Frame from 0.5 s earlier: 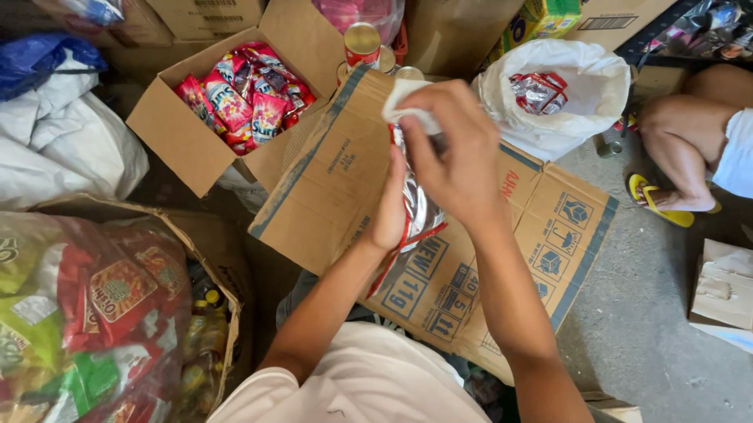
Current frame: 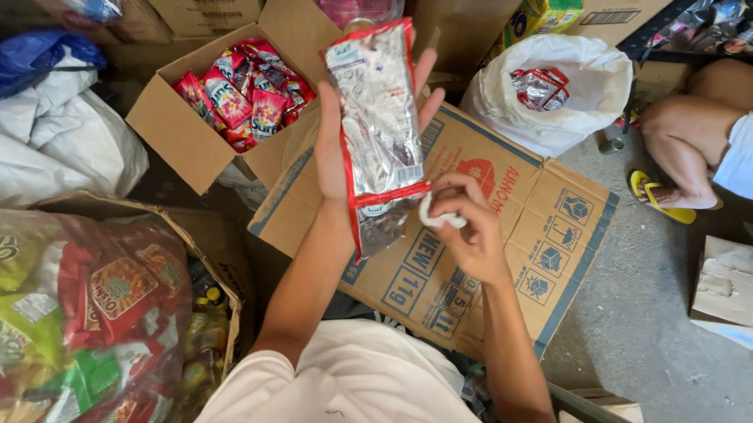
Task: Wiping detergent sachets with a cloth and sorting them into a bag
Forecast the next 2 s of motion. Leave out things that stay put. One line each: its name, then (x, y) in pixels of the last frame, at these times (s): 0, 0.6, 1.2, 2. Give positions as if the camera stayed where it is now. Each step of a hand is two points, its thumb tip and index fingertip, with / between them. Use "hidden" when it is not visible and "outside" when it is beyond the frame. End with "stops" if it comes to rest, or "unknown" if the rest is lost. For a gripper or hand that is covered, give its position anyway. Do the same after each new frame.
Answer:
silver foil sachet with red edges: (379, 132) (400, 169) (421, 168) (422, 163)
small white cloth: (438, 216) (424, 189) (369, 221) (385, 208)
left hand: (328, 81)/(387, 35) (361, 112)/(422, 108) (351, 134)/(434, 115) (350, 133)/(431, 105)
right hand: (426, 234)/(422, 223) (419, 189)/(422, 180) (368, 231)/(364, 227) (377, 205)/(374, 199)

